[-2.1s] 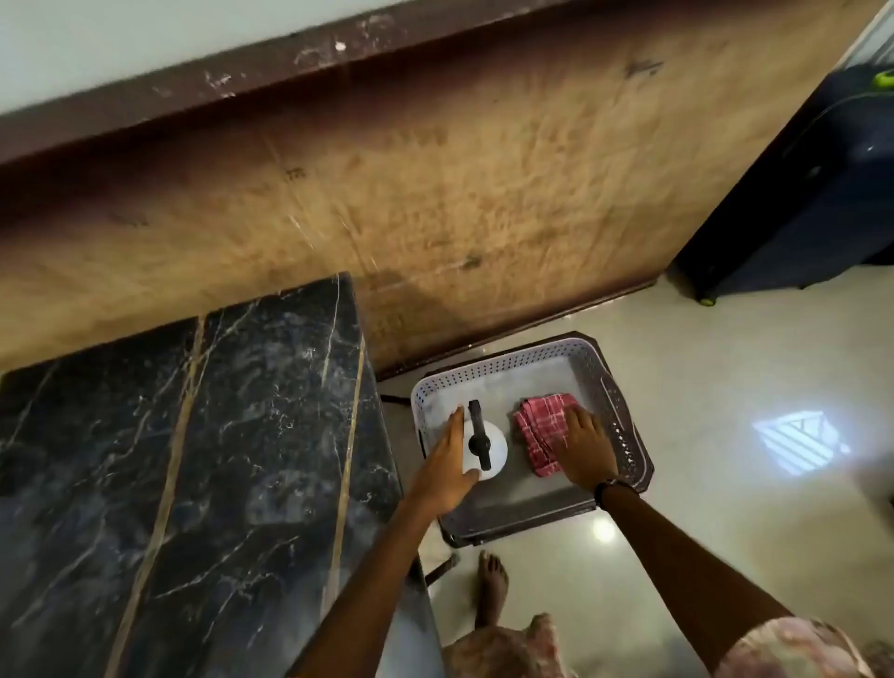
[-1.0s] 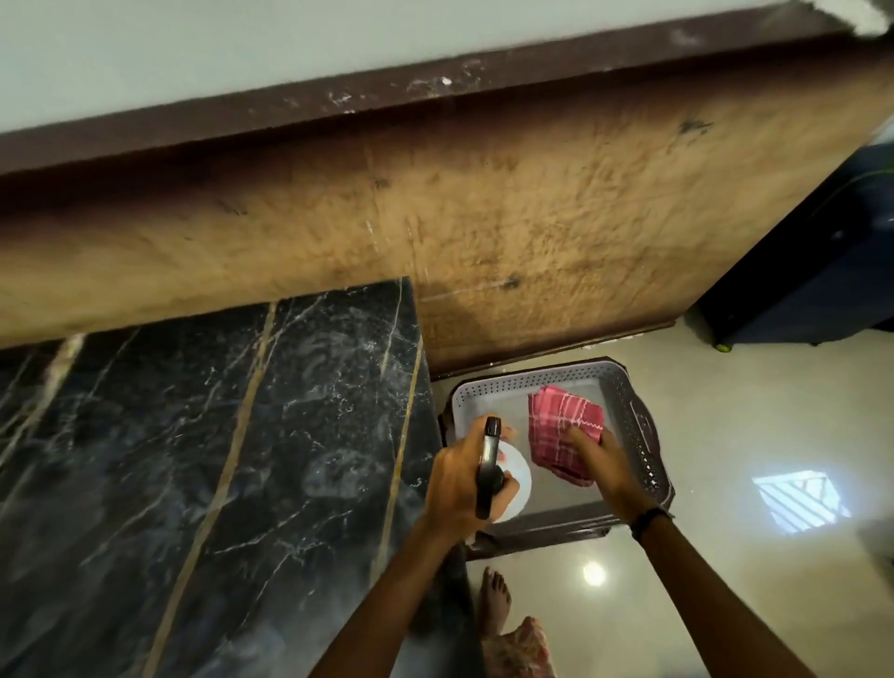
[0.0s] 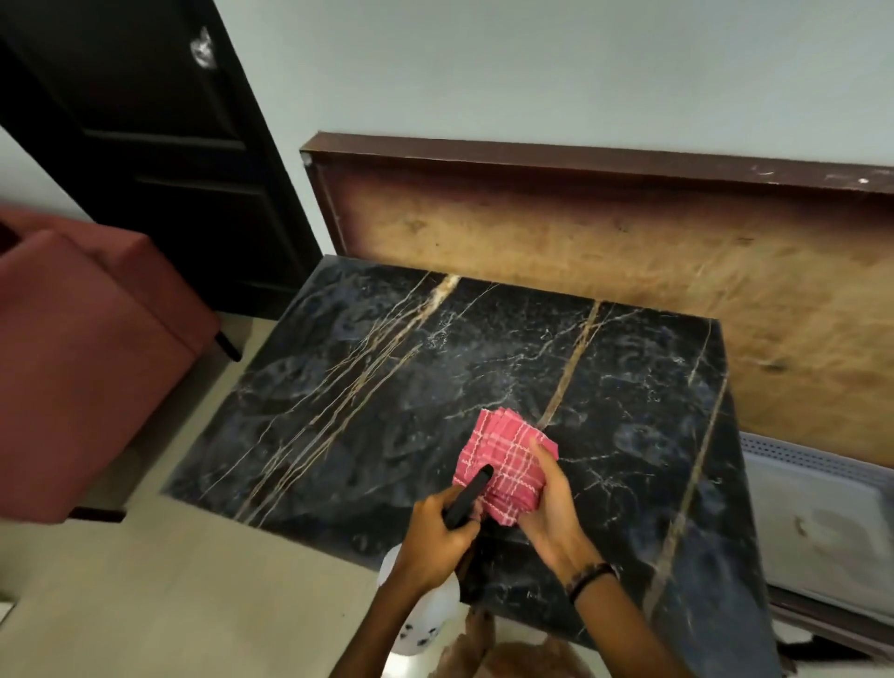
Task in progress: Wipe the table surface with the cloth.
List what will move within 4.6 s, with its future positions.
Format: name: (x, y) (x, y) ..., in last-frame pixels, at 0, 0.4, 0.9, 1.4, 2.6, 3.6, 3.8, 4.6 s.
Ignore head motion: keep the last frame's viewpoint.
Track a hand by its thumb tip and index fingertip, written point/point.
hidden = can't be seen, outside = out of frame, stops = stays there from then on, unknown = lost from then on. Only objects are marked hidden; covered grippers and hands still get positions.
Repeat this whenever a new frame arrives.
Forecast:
white spray bottle with black trigger: (432, 570) (391, 603) (302, 579) (174, 512) (93, 506) (90, 480) (95, 479) (115, 449)
pink checked cloth: (506, 461) (461, 477) (386, 467) (285, 427) (252, 487) (251, 410) (224, 434) (253, 443)
left hand: (478, 519)/(476, 521) (442, 534)/(437, 545) (357, 517)/(349, 525) (250, 469)/(241, 472) (125, 471)/(125, 458) (117, 447)/(122, 438) (123, 446)/(128, 437) (138, 423)/(146, 414)
right hand: (528, 442)/(504, 440) (498, 447)/(466, 448) (423, 436)/(383, 443) (321, 400)/(289, 406) (205, 530)/(235, 490) (223, 449)/(237, 421) (196, 476)/(207, 449) (232, 484)/(234, 459)

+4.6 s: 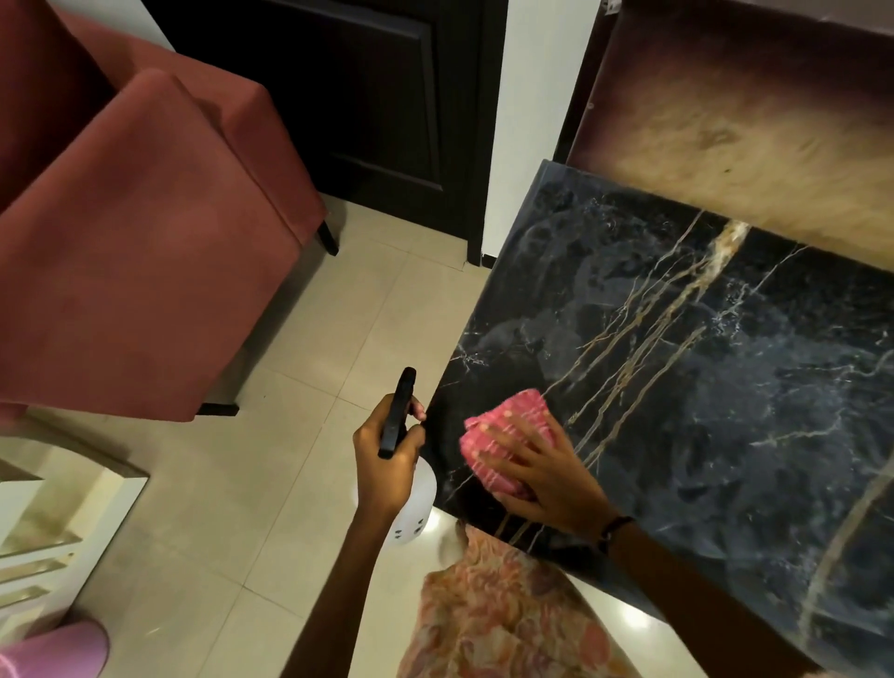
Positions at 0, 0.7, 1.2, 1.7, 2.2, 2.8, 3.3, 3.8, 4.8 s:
white spray bottle with black trigger: (402, 468) (442, 417) (461, 381) (484, 344) (503, 315) (519, 285) (532, 269) stops
pink checked cloth: (506, 439) (542, 379) (518, 358) (515, 291) (552, 254) (565, 225) (590, 213) (618, 210) (622, 238)
left hand: (420, 432)/(427, 418) (464, 380)/(468, 368) (480, 347)/(483, 334) (503, 314)/(506, 303) (522, 289)/(528, 277) (540, 260)/(545, 249) (559, 243)/(562, 236) (569, 240)/(568, 238) (568, 243)/(570, 243)
right hand: (495, 493)/(482, 454) (523, 424)/(515, 385) (505, 405)/(495, 368) (489, 332)/(486, 299) (520, 287)/(525, 261) (533, 256)/(537, 232) (558, 242)/(563, 214) (585, 237)/(594, 206) (589, 262)/(597, 233)

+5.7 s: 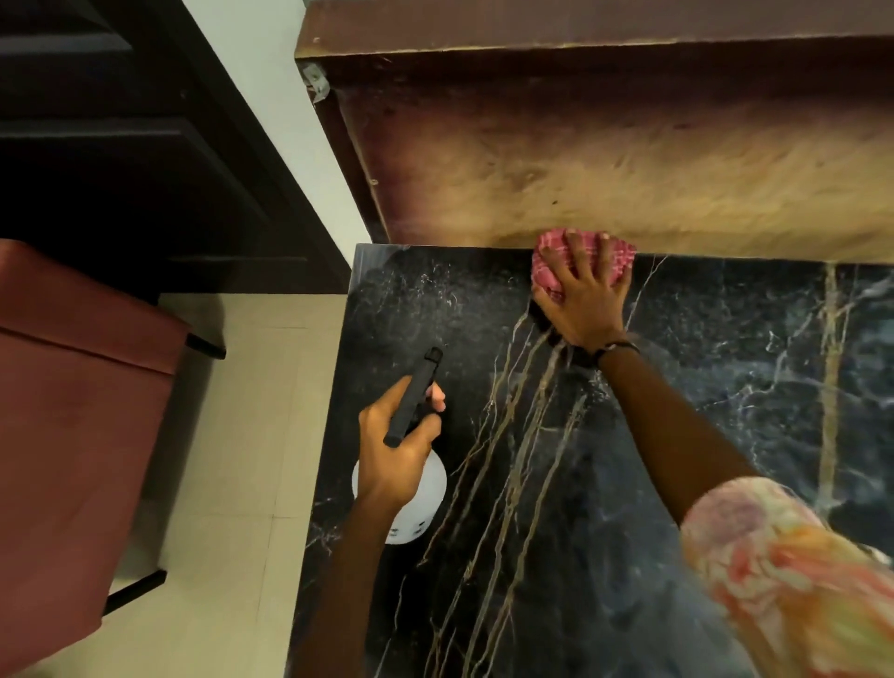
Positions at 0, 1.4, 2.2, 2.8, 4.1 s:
white spray bottle with black trigger: (408, 461) (504, 523) (479, 643) outside outside
pink checked cloth: (581, 264) (563, 440) (597, 441) (581, 510) (519, 634)
left hand: (436, 418)/(448, 405) (536, 498)/(503, 481) (501, 590)/(503, 615) (448, 639)/(448, 599) outside
right hand: (533, 292)/(549, 249) (542, 494)/(531, 436) (558, 488)/(555, 429) (540, 553)/(543, 486) outside/(476, 628)

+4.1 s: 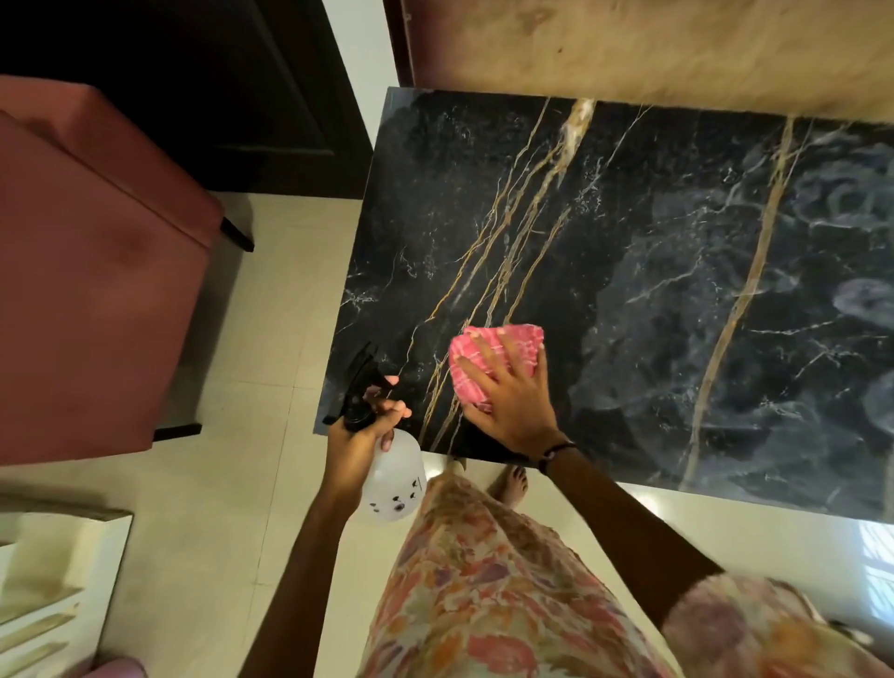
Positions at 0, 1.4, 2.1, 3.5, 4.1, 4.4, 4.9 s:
white spray bottle with black trigger: (381, 445) (459, 448) (572, 449) (588, 333) (578, 275) (589, 241) (582, 209)
pink checked cloth: (496, 363) (549, 433) (695, 447) (675, 269) (674, 211) (629, 230) (607, 158)
left hand: (398, 408)/(400, 399) (489, 415)/(494, 405) (598, 412)/(599, 390) (612, 303)/(626, 287) (606, 242)/(604, 232) (611, 212)/(624, 210) (609, 176)/(610, 182)
right hand: (461, 407)/(464, 365) (527, 476)/(522, 426) (676, 497)/(662, 447) (636, 299)/(636, 267) (633, 240)/(637, 211) (613, 268)/(604, 231) (584, 192)/(580, 164)

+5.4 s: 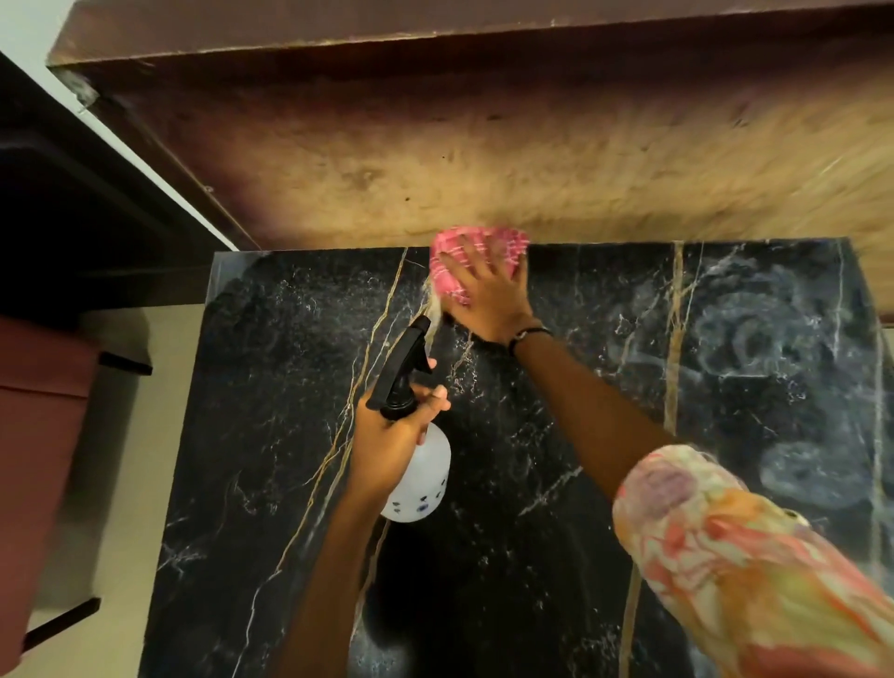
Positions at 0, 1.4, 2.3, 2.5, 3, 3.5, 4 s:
white spray bottle with black trigger: (411, 436) (592, 445) (652, 561) (661, 590) (665, 658) outside outside
pink checked cloth: (478, 263) (621, 340) (691, 369) (653, 458) (658, 489) (689, 522) (738, 597)
left hand: (438, 390)/(440, 370) (606, 396)/(628, 386) (672, 501)/(689, 499) (685, 527)/(697, 548) (690, 591)/(695, 584) (706, 675)/(701, 645) outside
right hand: (439, 293)/(446, 251) (607, 391)/(592, 341) (652, 414)/(644, 366) (639, 522)/(618, 459) (639, 548)/(620, 485) (672, 586)/(646, 522) outside/(691, 602)

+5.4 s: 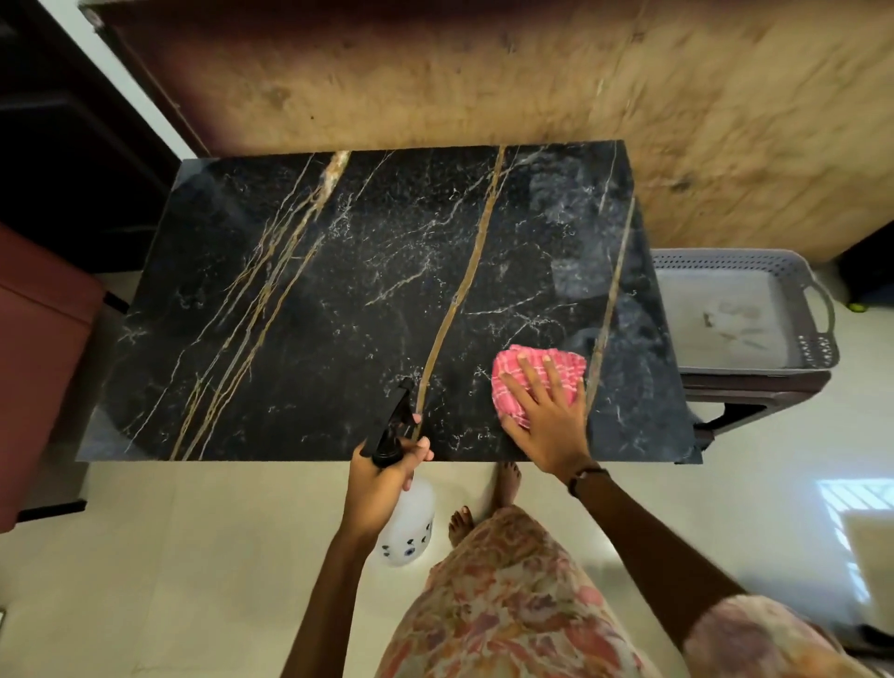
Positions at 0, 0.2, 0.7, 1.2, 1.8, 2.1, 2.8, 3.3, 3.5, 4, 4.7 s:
white spray bottle with black trigger: (400, 488) (424, 480) (476, 444) (528, 391) (537, 332) (536, 303) (509, 234) (500, 209) (494, 203) (493, 180) (507, 186)
pink checked cloth: (538, 384) (520, 413) (568, 374) (614, 317) (584, 276) (628, 290) (611, 221) (596, 219) (609, 199) (510, 155) (604, 142)
left hand: (422, 441)/(426, 428) (453, 433)/(456, 422) (494, 400)/(501, 395) (545, 353)/(552, 343) (556, 297)/(558, 291) (556, 270)/(554, 260) (532, 207)/(532, 196) (523, 182)/(521, 173) (516, 174)/(514, 173) (512, 157)/(511, 163) (530, 160)/(526, 169)
right hand: (501, 418)/(506, 379) (501, 456)/(495, 414) (540, 410)/(539, 370) (582, 345)/(580, 311) (560, 306)/(555, 275) (611, 325)/(602, 291) (588, 250)/(588, 219) (579, 251)/(573, 219) (584, 226)/(586, 201) (487, 181)/(488, 159) (572, 156)/(582, 138)

